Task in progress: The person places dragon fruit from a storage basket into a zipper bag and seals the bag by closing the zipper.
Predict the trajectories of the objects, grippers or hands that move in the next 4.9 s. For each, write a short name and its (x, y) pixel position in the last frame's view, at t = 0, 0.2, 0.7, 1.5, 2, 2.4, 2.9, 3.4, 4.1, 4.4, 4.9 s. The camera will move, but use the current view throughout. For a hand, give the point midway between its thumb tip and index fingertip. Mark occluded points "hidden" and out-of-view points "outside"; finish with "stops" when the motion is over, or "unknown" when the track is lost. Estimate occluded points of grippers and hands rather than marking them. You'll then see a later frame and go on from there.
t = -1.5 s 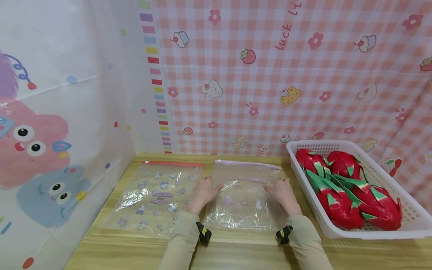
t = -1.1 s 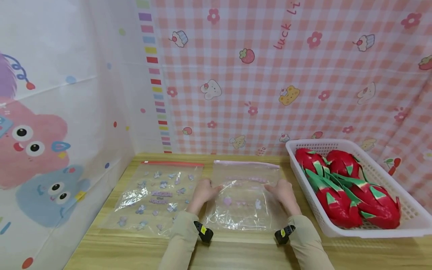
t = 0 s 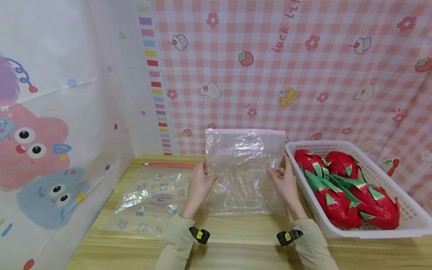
clear zipper bag with pink seal: (244, 172) (246, 166) (245, 161) (240, 162) (241, 176) (243, 179) (244, 182) (247, 181) (248, 171) (247, 164) (246, 175)
left hand: (212, 165) (210, 162) (208, 158) (224, 139) (224, 145) (226, 146) (218, 143) (225, 153) (222, 153) (224, 153) (227, 159)
right hand: (273, 159) (273, 158) (271, 158) (265, 167) (267, 163) (246, 150) (242, 152) (250, 147) (263, 149) (271, 155) (268, 168)

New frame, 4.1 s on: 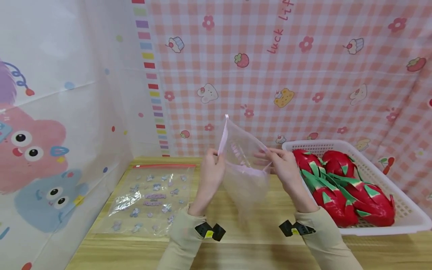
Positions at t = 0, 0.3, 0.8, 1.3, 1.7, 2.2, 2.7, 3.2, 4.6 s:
clear zipper bag with pink seal: (245, 171) (244, 164) (244, 175) (239, 171) (238, 178) (241, 178) (242, 179) (240, 181) (239, 182)
left hand: (219, 153) (221, 153) (224, 159) (225, 157) (226, 157) (230, 159) (234, 157) stops
right hand: (259, 149) (268, 155) (265, 167) (265, 162) (254, 166) (265, 164) (265, 161) (298, 152) (314, 192)

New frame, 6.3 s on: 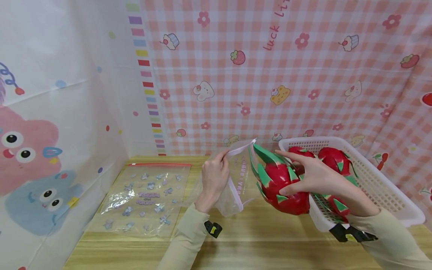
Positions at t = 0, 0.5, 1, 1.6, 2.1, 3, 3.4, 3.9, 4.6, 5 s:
clear zipper bag with pink seal: (234, 178) (234, 180) (232, 183) (231, 181) (228, 180) (233, 179) (233, 182) (234, 171) (239, 174) (241, 171)
red dragon fruit with green leaves: (283, 186) (267, 187) (255, 179) (250, 178) (248, 179) (244, 179) (232, 194) (231, 187) (237, 194) (240, 190)
left hand: (226, 153) (228, 154) (229, 156) (229, 157) (228, 161) (225, 158) (222, 157) (207, 149) (215, 153) (213, 150)
right hand: (274, 167) (261, 165) (257, 157) (253, 159) (250, 160) (246, 165) (256, 169) (259, 150) unknown

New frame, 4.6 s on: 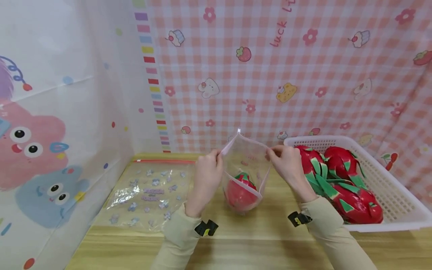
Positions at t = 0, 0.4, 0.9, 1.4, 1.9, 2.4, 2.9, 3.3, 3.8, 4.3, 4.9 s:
red dragon fruit with green leaves: (358, 205) (358, 205) (358, 205) (358, 205) (358, 205) (358, 205) (360, 204) (360, 204) (360, 198) (354, 181) (335, 166)
left hand: (219, 151) (218, 148) (222, 146) (228, 151) (230, 153) (227, 152) stops

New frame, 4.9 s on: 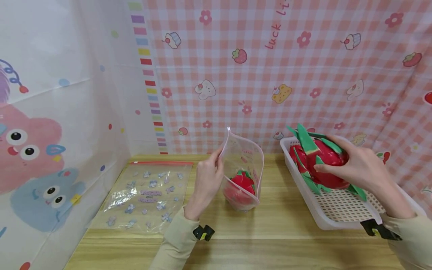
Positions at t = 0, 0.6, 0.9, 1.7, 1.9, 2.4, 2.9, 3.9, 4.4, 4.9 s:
clear zipper bag with pink seal: (242, 171) (243, 171) (241, 172) (242, 190) (242, 190) (243, 186) (242, 186) (240, 173) (241, 168) (241, 177)
red dragon fruit with green leaves: (240, 190) (240, 190) (241, 190) (241, 195) (242, 193) (240, 195) (239, 198) (235, 196) (234, 190) (237, 202)
red dragon fruit with green leaves: (327, 163) (298, 159) (280, 163) (248, 156) (247, 152) (249, 161) (243, 169) (244, 172) stops
right hand: (315, 149) (286, 143) (270, 142) (251, 137) (250, 135) (250, 147) (244, 162) (256, 156) (256, 156) (259, 152)

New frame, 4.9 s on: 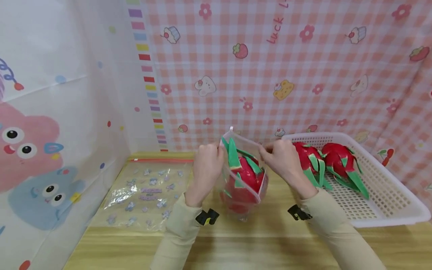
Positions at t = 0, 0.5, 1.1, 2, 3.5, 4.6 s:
clear zipper bag with pink seal: (242, 175) (242, 168) (242, 165) (241, 165) (235, 173) (240, 180)
red dragon fruit with green leaves: (238, 201) (235, 192) (239, 193) (244, 194) (229, 196) (232, 204)
red dragon fruit with green leaves: (247, 174) (246, 171) (243, 169) (243, 169) (222, 173) (229, 179)
left hand: (219, 149) (219, 150) (233, 171) (233, 186) (198, 151) (197, 153)
right hand: (260, 150) (260, 153) (260, 152) (253, 132) (276, 152) (283, 153)

